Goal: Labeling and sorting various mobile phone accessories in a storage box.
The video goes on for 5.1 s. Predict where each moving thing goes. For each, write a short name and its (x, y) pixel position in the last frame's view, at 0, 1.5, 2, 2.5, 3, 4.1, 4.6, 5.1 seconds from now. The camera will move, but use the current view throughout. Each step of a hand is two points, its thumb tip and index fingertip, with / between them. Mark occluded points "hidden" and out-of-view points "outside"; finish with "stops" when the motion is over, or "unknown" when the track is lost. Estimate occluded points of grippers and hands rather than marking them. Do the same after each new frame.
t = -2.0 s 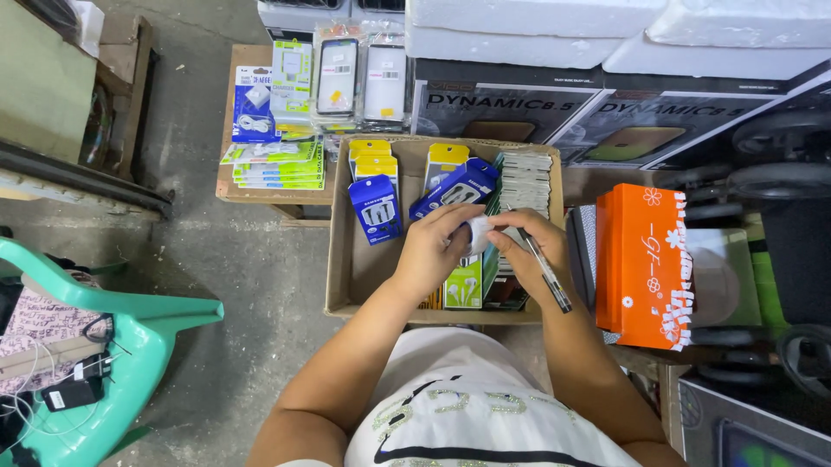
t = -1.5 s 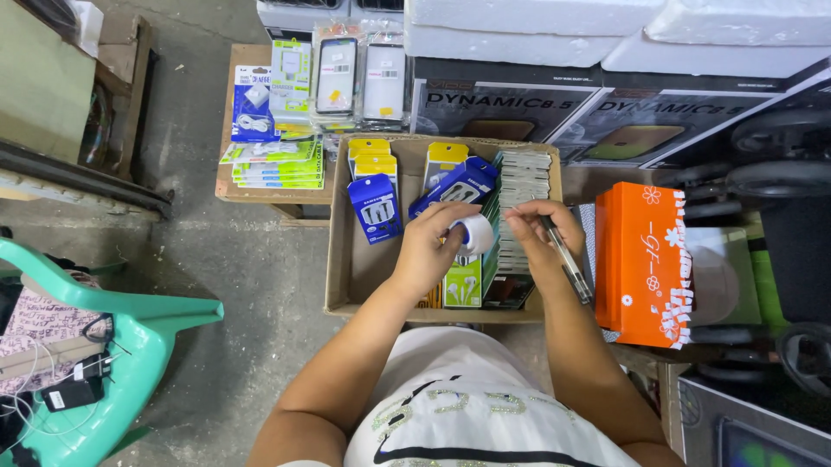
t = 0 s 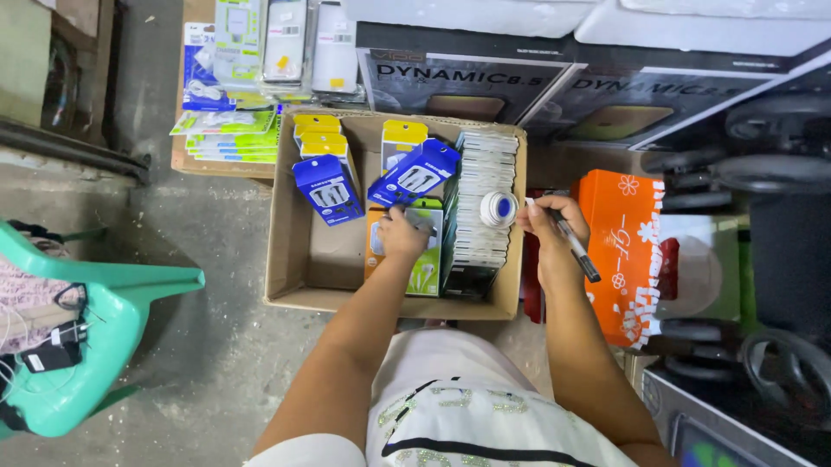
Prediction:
black and clear pen: (574, 244) (463, 238) (441, 243) (439, 243) (466, 232) (488, 247) stops
green earphone box: (423, 250) (389, 239) (373, 246) (372, 247) (374, 247) (372, 265) stops
left hand: (430, 228)/(398, 207) (387, 219)/(387, 194) (377, 223)/(378, 193) (379, 225)/(376, 191) (377, 230)/(379, 200) (387, 250)/(379, 212) stops
right hand: (534, 208)/(538, 204) (420, 211)/(426, 205) (406, 208)/(416, 204) (406, 207)/(417, 203) (412, 203)/(421, 189) (435, 225)/(436, 216) stops

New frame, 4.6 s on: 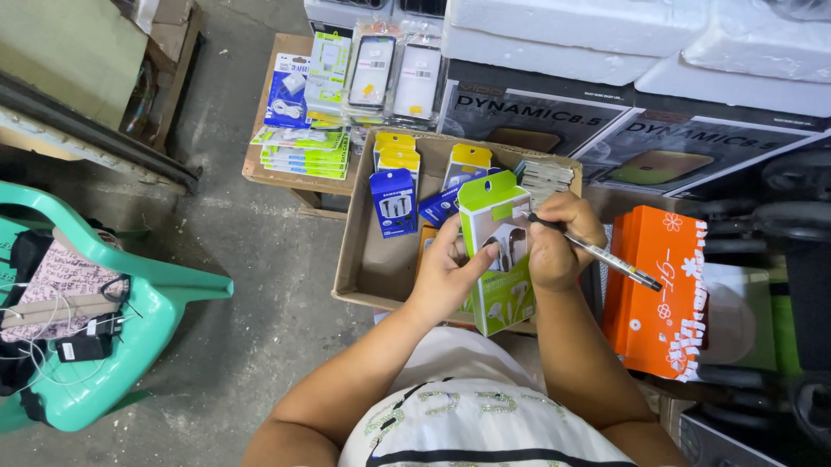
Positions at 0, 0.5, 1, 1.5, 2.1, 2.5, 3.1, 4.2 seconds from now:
white label roll with blue core: hidden hidden hidden hidden (555, 237) (555, 237) (560, 240) (521, 247)
black and clear pen: (597, 252) (600, 253) (611, 242) (581, 242) (594, 264) (603, 278) (626, 284) (580, 272)
green earphone box: (497, 253) (500, 254) (499, 249) (397, 219) (469, 240) stops
left hand: (494, 250)/(487, 215) (496, 250)/(488, 216) (493, 246)/(488, 212) (393, 225)/(388, 210) (436, 221)/(432, 187) (545, 236)/(539, 216) (557, 238)/(563, 213) (516, 240)/(530, 225)
right hand: (542, 230)/(548, 220) (543, 231)/(549, 220) (558, 222)/(565, 209) (545, 201)/(540, 195) (574, 230)/(580, 222) (593, 254)/(603, 237) (605, 250)/(618, 235) (528, 245)/(535, 230)

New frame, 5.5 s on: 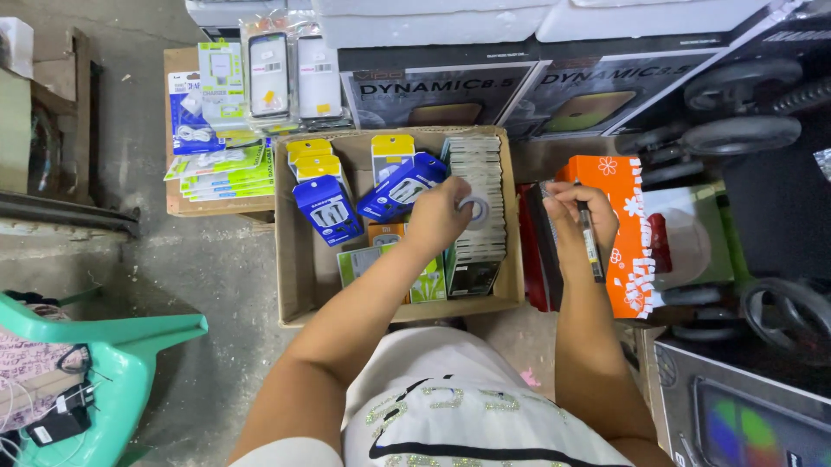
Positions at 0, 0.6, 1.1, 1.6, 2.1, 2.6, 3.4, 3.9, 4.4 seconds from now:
white label roll with blue core: (473, 211) (494, 190) stops
black and clear pen: (588, 240) (620, 247) (576, 240) (564, 236) (577, 247) (572, 242) (504, 195) (499, 197) (498, 200)
green earphone box: (367, 265) (367, 265) (372, 245) (336, 253) stops
green earphone box: (427, 275) (427, 275) (427, 275) (427, 275) (427, 275) (437, 248) (425, 211) stops
left hand: (471, 206)/(465, 190) (442, 213)/(435, 200) (408, 242)/(384, 198) (397, 227)/(394, 208) (433, 241)/(418, 215) (435, 242)/(419, 209) (417, 178)/(403, 146) stops
right hand: (547, 204)/(561, 197) (578, 208)/(593, 208) (530, 209)/(540, 205) (517, 211)/(527, 206) (536, 219)/(544, 216) (526, 215)/(536, 208) (450, 172)/(468, 154) stops

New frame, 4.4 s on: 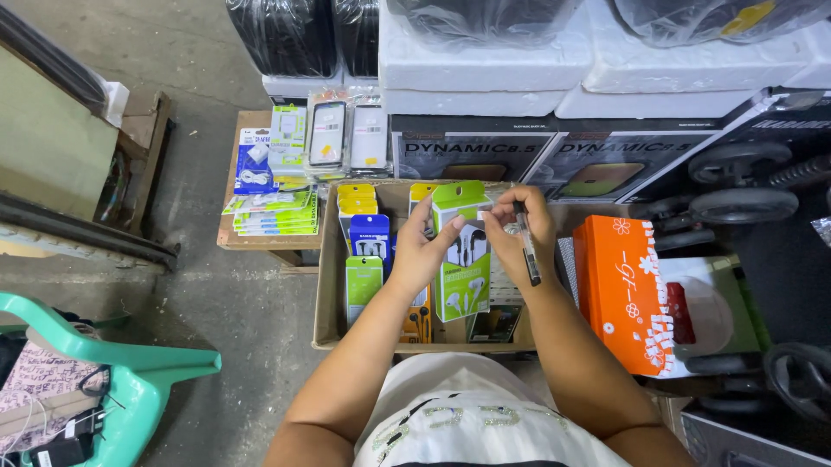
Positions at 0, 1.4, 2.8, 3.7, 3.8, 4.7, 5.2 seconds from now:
black and clear pen: (527, 243) (548, 242) (551, 268) (552, 267) (555, 267) (545, 262) (530, 261)
green earphone box: (461, 250) (463, 255) (466, 262) (467, 262) (467, 261) (444, 240) (460, 232)
left hand: (460, 222)/(452, 195) (456, 225)/(451, 197) (463, 231)/(448, 198) (465, 232)/(452, 201) (465, 231)/(451, 200) (442, 252)/(434, 229) (435, 262)/(422, 239)
right hand: (483, 214)/(501, 201) (515, 202)/(516, 203) (501, 236)/(506, 233) (504, 238)/(507, 235) (505, 236)/(510, 233) (508, 218)/(499, 215) (501, 232)/(499, 224)

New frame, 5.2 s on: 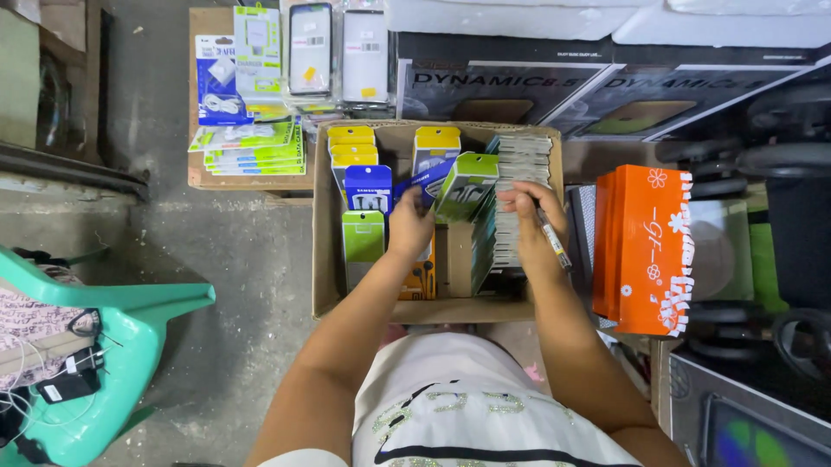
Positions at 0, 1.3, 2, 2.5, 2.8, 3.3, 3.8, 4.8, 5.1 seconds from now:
white label roll with blue core: (526, 200) (526, 200) (548, 199) (528, 197) (511, 190) (483, 222) (472, 225) (457, 260) (460, 261)
black and clear pen: (549, 233) (569, 240) (585, 237) (598, 220) (586, 234) (522, 307) (505, 322) (549, 280) (548, 282)
orange Mi earphone box: (419, 270) (426, 252) (419, 252) (430, 238) (425, 237) (429, 276) (419, 274) (406, 284) (412, 286)
left hand: (432, 214)/(417, 188) (439, 254)/(405, 209) (423, 242)/(400, 230) (424, 232)/(408, 207) (398, 200)/(425, 195) (406, 214)/(449, 207) (398, 210)/(433, 204) (392, 221)/(427, 218) (398, 223)/(433, 222)
right hand: (518, 197)/(514, 185) (561, 209)/(557, 194) (544, 211)/(564, 197) (550, 192)/(562, 184) (526, 214)/(548, 189) (479, 251)/(494, 247) (453, 276)/(471, 261) (472, 264)/(482, 230) (471, 268)/(484, 234)

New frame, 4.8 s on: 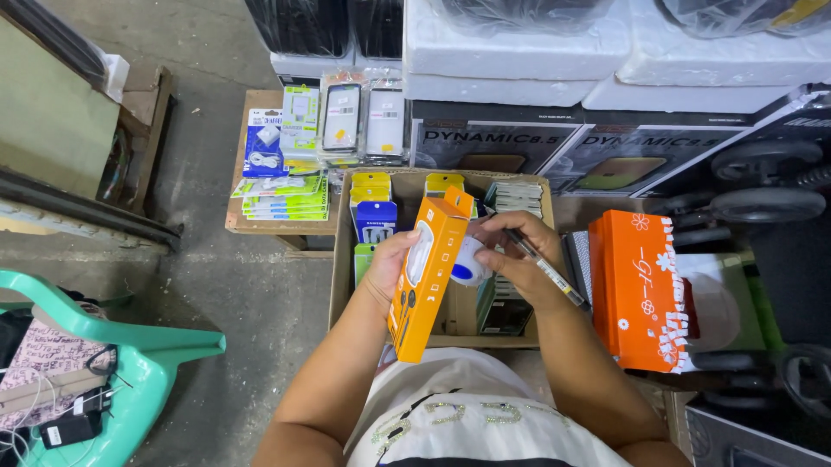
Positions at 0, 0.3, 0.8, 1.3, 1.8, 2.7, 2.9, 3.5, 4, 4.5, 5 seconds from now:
black and clear pen: (545, 267) (545, 269) (544, 267) (547, 274) (549, 275) (551, 272) (548, 275) (537, 289) (519, 282) (551, 273) (549, 271)
orange Mi earphone box: (427, 274) (431, 276) (433, 276) (434, 276) (434, 275) (444, 273) (445, 272) (446, 273) (444, 272) (439, 272) (435, 274)
left hand: (415, 233)/(444, 233) (419, 235)/(448, 236) (421, 235)/(449, 237) (423, 235)/(450, 237) (421, 234)/(447, 235) (428, 245)/(450, 240) (428, 246)/(449, 239) (426, 244)/(454, 240) (425, 239)/(454, 237) (419, 238)/(449, 236) (417, 235)/(451, 234)

